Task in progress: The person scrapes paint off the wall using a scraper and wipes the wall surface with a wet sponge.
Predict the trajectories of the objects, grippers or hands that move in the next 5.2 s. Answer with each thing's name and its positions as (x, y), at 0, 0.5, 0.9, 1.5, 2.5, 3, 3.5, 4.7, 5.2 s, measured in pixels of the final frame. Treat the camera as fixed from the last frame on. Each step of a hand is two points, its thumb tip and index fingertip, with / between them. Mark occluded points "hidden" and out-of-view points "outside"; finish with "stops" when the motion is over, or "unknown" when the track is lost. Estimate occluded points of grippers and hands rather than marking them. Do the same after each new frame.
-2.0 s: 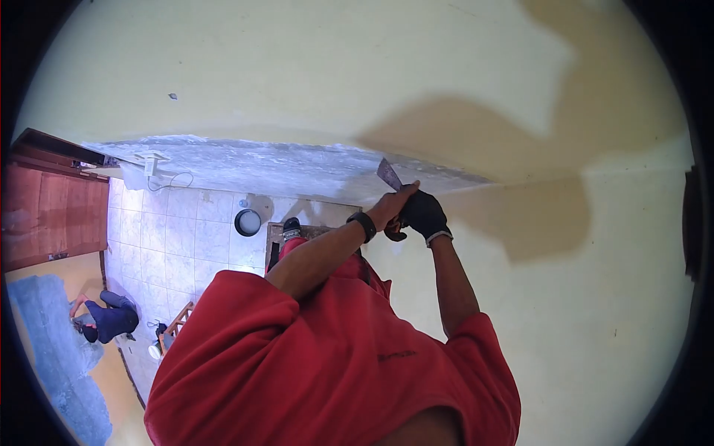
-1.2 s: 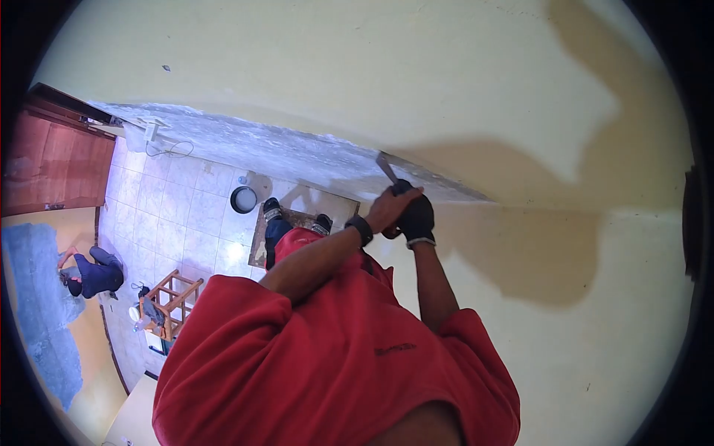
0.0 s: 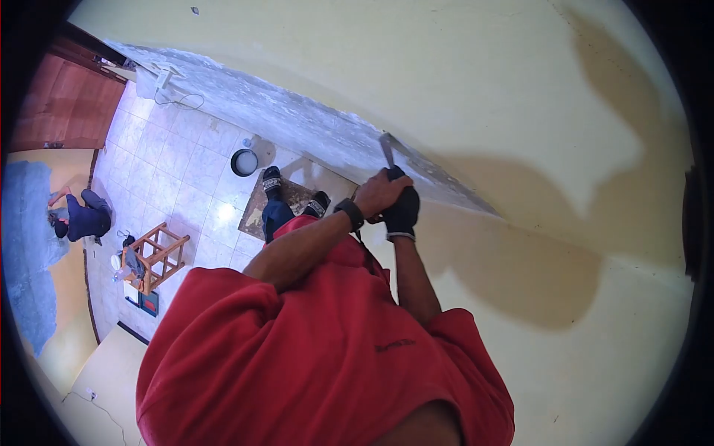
metal scraper with wooden handle: (389, 156) (388, 152) (370, 140) (368, 144) (365, 145) (333, 126) (363, 142) (343, 131) (352, 155)
black and orange rag: (376, 215) (376, 214) (364, 201) (357, 206) (354, 208) (325, 185) (351, 201) (330, 187) (306, 151)
left hand: (413, 187)/(396, 182) (399, 179)/(400, 174) (389, 170)/(392, 165) (381, 171)/(384, 164) (374, 170)/(378, 163) (349, 151)/(353, 144) (373, 167)/(378, 160) (360, 156)/(364, 151) (287, 130)/(299, 133)
right hand: (383, 186)/(391, 178) (376, 181)/(383, 171) (365, 172)/(373, 164) (354, 171)/(362, 161) (350, 170)/(359, 161) (330, 158)/(339, 151) (352, 169)/(360, 161) (338, 160)/(347, 152) (356, 170)/(354, 178)

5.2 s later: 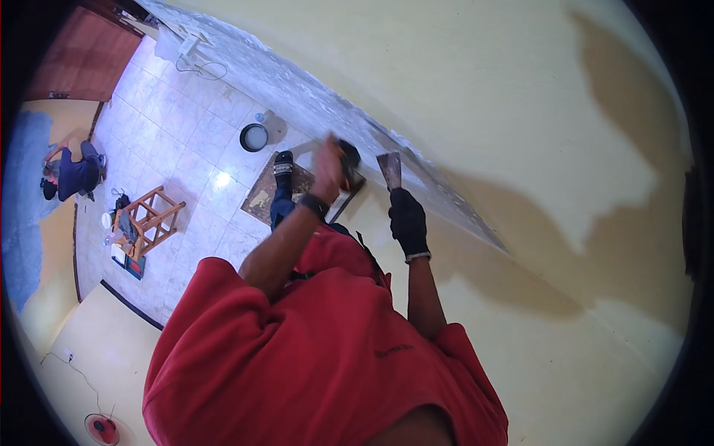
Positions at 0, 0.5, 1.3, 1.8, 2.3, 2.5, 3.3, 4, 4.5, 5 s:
metal scraper with wooden handle: (393, 177) (393, 177) (394, 177) (401, 167) (393, 157) (402, 162) (397, 159) (396, 152) (399, 158) (389, 150)
black and orange rag: (346, 163) (412, 152) (366, 192) (391, 210) (384, 198) (388, 203) (386, 195) (382, 189) (380, 198) (381, 189)
left hand: (331, 137)/(341, 140) (394, 134)/(387, 133) (360, 169)/(365, 165) (419, 190)/(402, 196) (409, 187)/(395, 186) (415, 193)/(394, 191) (401, 190)/(402, 181) (403, 186)/(398, 178) (405, 188)/(392, 189) (409, 185)/(394, 181)
right hand: (394, 194)/(390, 199) (410, 225)/(406, 234) (400, 197)/(397, 193) (389, 197)/(396, 177) (379, 191)/(391, 172) (387, 190)/(389, 179) (371, 192)/(380, 181) (378, 183)/(385, 173) (381, 194)/(388, 185) (377, 189)/(386, 181)

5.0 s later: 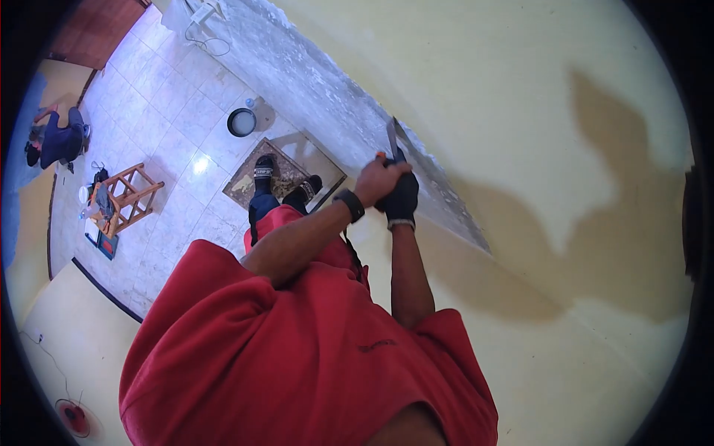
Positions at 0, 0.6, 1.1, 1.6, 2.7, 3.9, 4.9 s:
metal scraper with wooden handle: (393, 142) (399, 149) (394, 143) (384, 129) (384, 138) (362, 108) (360, 116)
black and orange rag: (382, 177) (388, 186) (379, 181) (371, 166) (365, 170) (348, 143) (342, 150)
left hand: (411, 176)/(393, 172) (414, 172)/(393, 172) (405, 176)/(387, 160) (393, 158)/(380, 150) (390, 160)/(374, 159) (372, 130)/(357, 133) (367, 138)/(348, 132)
right hand: (377, 177)/(386, 170) (381, 177)/(389, 166) (369, 175)/(379, 162) (363, 161)/(371, 153) (361, 162)/(368, 155) (349, 135)/(350, 127) (341, 132)/(343, 126)

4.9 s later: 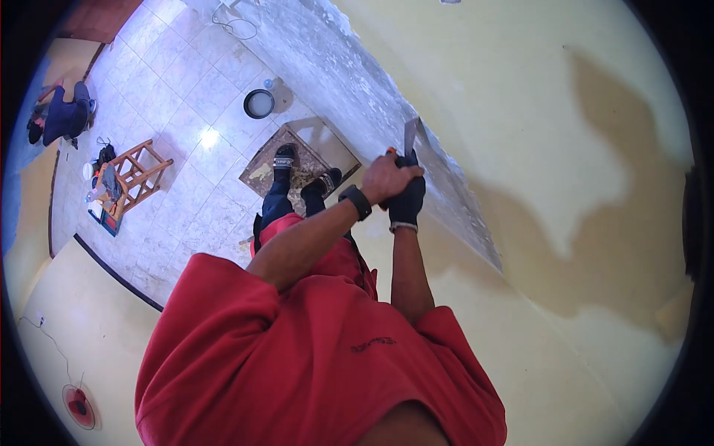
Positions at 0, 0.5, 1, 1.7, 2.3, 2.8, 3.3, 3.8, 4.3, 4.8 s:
metal scraper with wooden handle: (409, 142) (407, 128) (403, 124) (403, 122) (410, 136) (400, 123) (408, 136) (402, 124) (398, 120) (404, 129)
black and orange rag: (389, 175) (392, 166) (380, 159) (386, 158) (393, 170) (384, 157) (389, 168) (380, 157) (382, 156) (384, 165)
left hand: (417, 170)/(395, 155) (418, 167)/(404, 150) (414, 152)/(389, 146) (417, 152)/(393, 147) (421, 165)/(394, 153) (417, 156)/(391, 149) (417, 162)/(390, 153) (418, 153)/(391, 149) (406, 151)/(402, 139) (417, 152)/(390, 152)
right hand: (390, 157)/(391, 148) (395, 150)/(395, 141) (389, 150)/(388, 144) (391, 148)/(390, 141) (403, 155)/(396, 147) (409, 148)/(394, 142) (402, 156)/(390, 149) (396, 149)/(387, 143) (383, 145)/(388, 139) (391, 153)/(394, 146)

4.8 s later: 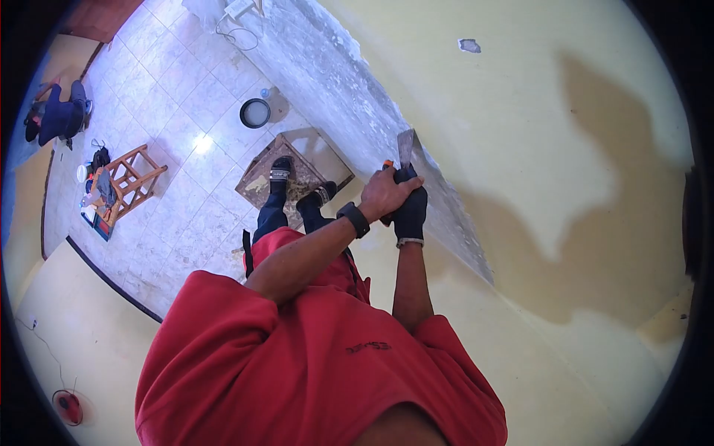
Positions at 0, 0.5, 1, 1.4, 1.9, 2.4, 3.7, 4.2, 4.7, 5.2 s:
metal scraper with wooden handle: (405, 154) (408, 161) (402, 182) (401, 190) (401, 163) (423, 200) (413, 181) (407, 170) (401, 156) (396, 158)
black and orange rag: (386, 190) (385, 199) (340, 99) (369, 91) (345, 26) (413, 119) (382, 173) (344, 106) stops
left hand: (418, 179)/(391, 176) (415, 181)/(403, 192) (316, 89)/(329, 90) (376, 93)/(354, 85) (350, 23)/(337, 10) (409, 119)/(408, 115) (384, 182)/(394, 173) (356, 112)/(354, 103) (363, 116)/(341, 97) (353, 108)/(347, 101)
right hand: (393, 178)/(395, 170) (403, 186)/(407, 175) (401, 203)/(402, 191) (396, 207)/(398, 198) (390, 181)/(399, 169) (410, 203)/(420, 194) (408, 198)/(421, 192) (405, 190)/(416, 179) (399, 179)/(413, 170) (392, 174)/(408, 164)

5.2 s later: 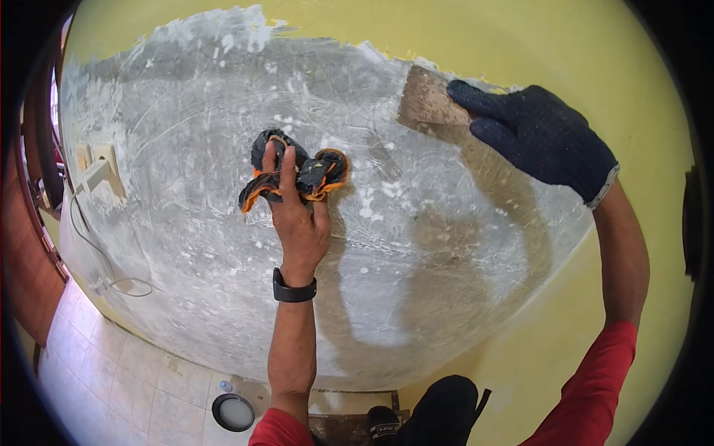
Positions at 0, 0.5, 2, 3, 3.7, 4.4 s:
metal scraper with wooden handle: (441, 104) (420, 91) (339, 62) (321, 65) (308, 46) (247, 39)
black and orange rag: (296, 173) (294, 160) (268, 164) (261, 165) (258, 161) (254, 162)
left hand: (308, 193)/(285, 147) (316, 175)/(271, 136) (282, 189)/(243, 150) (274, 188)/(236, 150) stops
right hand: (470, 117)/(458, 89) (463, 111)/(450, 80) (395, 76)/(381, 47) (348, 67)/(336, 46) (335, 45)/(335, 29) (292, 34)/(303, 23)

